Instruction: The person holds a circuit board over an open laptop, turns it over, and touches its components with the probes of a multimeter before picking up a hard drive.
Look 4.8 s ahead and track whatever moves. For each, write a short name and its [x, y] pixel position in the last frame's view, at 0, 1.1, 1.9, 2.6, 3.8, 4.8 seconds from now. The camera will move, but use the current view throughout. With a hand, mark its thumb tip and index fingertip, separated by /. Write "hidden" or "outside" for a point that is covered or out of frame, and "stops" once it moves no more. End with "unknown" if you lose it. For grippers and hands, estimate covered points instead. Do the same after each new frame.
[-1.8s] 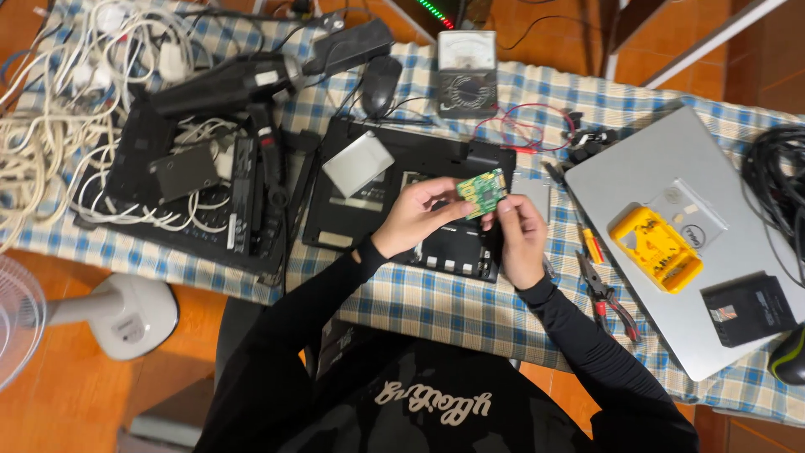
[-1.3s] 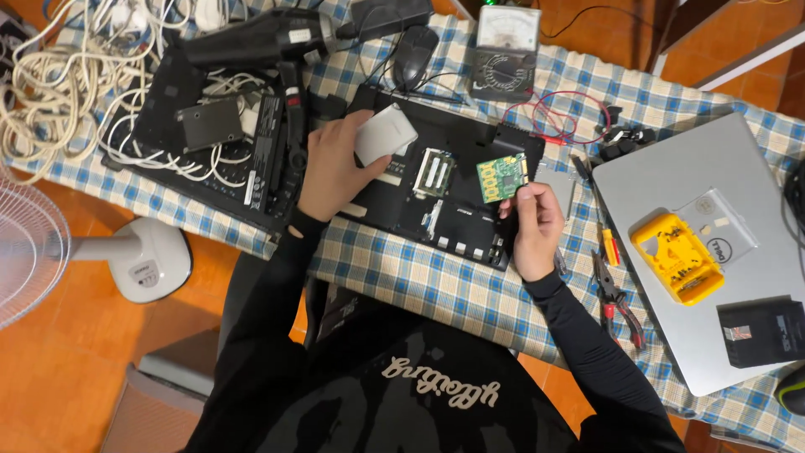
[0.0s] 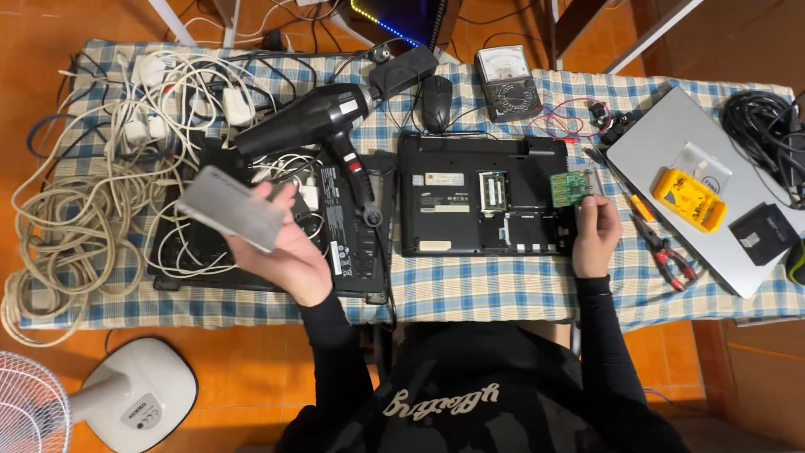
small green circuit board: [574, 187] [577, 189] [556, 190] [547, 210] [542, 228] [532, 238]
silver drive casing: [231, 209] [261, 189] [304, 171] [326, 193] [495, 230] [490, 232]
left hand: [241, 236]/[221, 193] [253, 214]/[256, 175] [313, 186]/[268, 151] [339, 200]/[277, 175] [502, 247]/[464, 213] [497, 249]/[460, 214]
right hand: [589, 201]/[583, 204] [593, 205]/[587, 207] [574, 204]/[577, 204] [566, 221]/[569, 220] [561, 238]/[560, 237] [554, 241]/[550, 239]

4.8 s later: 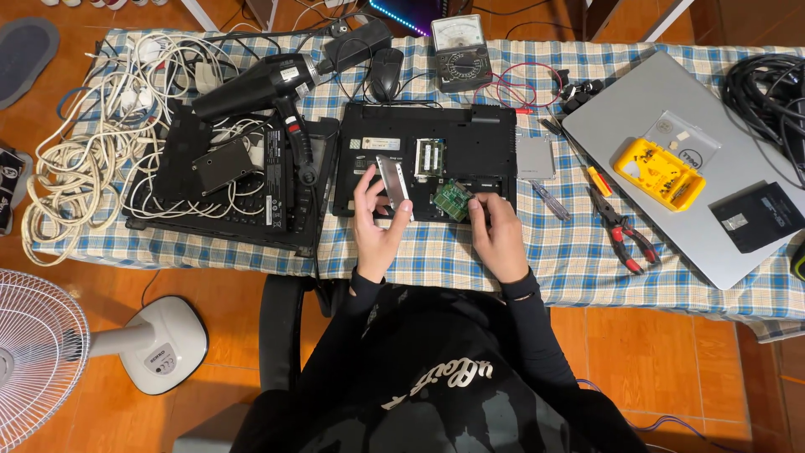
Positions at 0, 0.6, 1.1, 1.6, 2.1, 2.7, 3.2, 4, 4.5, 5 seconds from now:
small green circuit board: [453, 200] [452, 202] [451, 202] [451, 202] [453, 203] [448, 194] [403, 157] [216, 154] [228, 161] [200, 160]
silver drive casing: [392, 184] [396, 182] [395, 184] [395, 185] [391, 193] [155, 155] [377, 159] [210, 160] [213, 165] [183, 164]
left hand: [407, 204]/[371, 168] [410, 204]/[377, 169] [410, 206]/[375, 170] [411, 208]/[375, 170] [411, 204]/[373, 168] [163, 167]/[128, 147] [371, 174]/[366, 147] [221, 163]/[192, 146] [217, 168]/[187, 155] [211, 149]/[202, 130]
right hand: [473, 203]/[474, 203] [470, 205]/[473, 205] [470, 206]/[472, 204] [469, 205]/[472, 205] [471, 204]/[473, 205] [470, 194]/[467, 198] [429, 166]/[423, 167] [403, 191]/[405, 186] [416, 196]/[413, 189] [229, 318]/[206, 318]

